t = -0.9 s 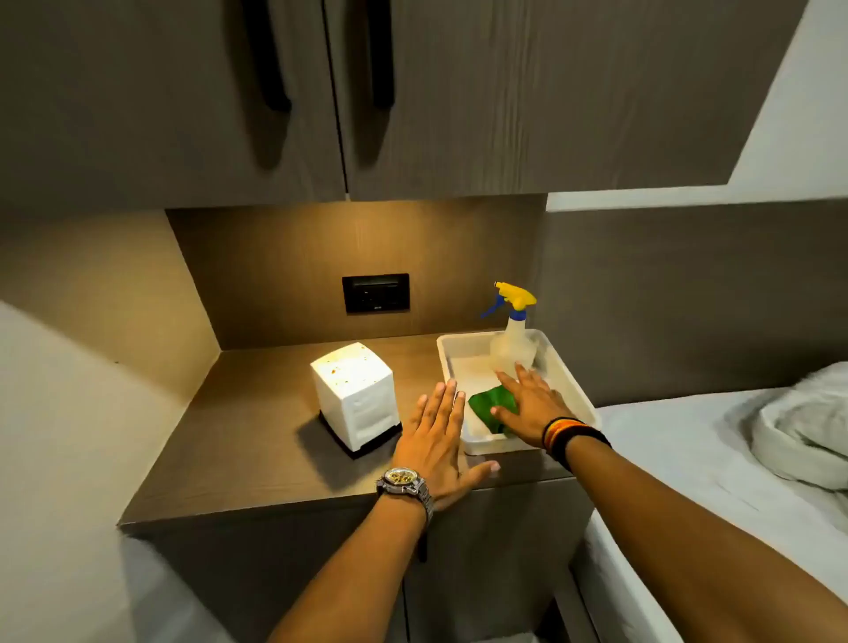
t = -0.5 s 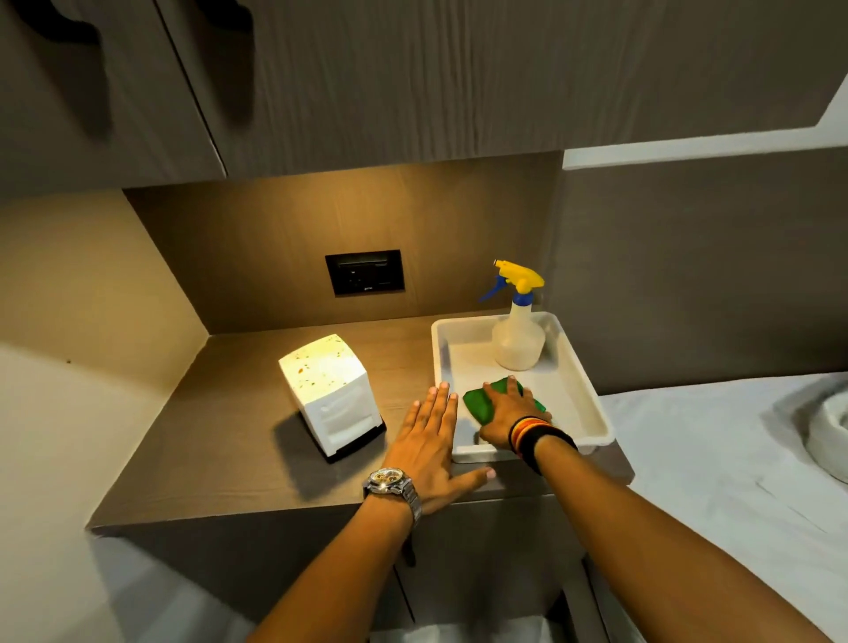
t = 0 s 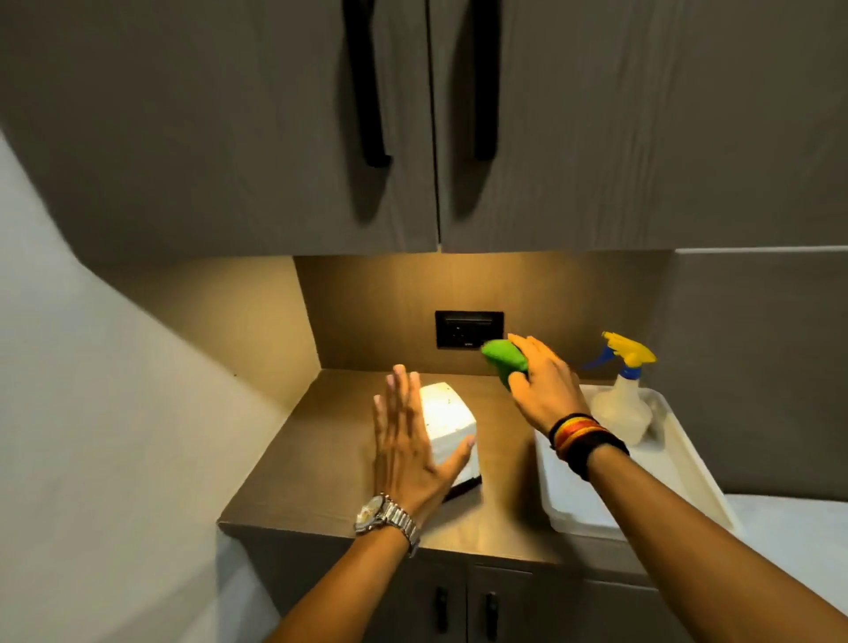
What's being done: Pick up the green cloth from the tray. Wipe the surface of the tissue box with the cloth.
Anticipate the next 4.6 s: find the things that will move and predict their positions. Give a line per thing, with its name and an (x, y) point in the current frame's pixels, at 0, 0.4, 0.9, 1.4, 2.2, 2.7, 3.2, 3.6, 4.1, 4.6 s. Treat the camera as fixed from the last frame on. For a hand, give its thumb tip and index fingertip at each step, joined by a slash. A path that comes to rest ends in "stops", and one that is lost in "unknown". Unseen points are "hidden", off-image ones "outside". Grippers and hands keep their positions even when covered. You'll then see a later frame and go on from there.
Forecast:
green cloth: (505, 358) (424, 412) (428, 401) (421, 412) (409, 390) (460, 420) (476, 437) (465, 428) stops
white tissue box: (447, 435) (431, 439) (436, 434) (439, 431) (424, 432) (425, 432) (429, 433) stops
left hand: (473, 432)/(408, 372) (459, 472)/(388, 405) (456, 450)/(393, 401) (451, 446)/(390, 400) (431, 439)/(384, 391) (430, 445)/(390, 389) (437, 389)/(428, 370) (436, 396)/(429, 375) (439, 395)/(436, 373) (440, 395)/(436, 374)
right hand: (520, 377)/(512, 338) (420, 436)/(425, 392) (419, 409)/(428, 386) (420, 426)/(419, 406) (403, 399)/(403, 383) (457, 411)/(450, 395) (474, 425)/(479, 417) (460, 417)/(459, 413) (463, 414)/(460, 407) (460, 423)/(463, 409)

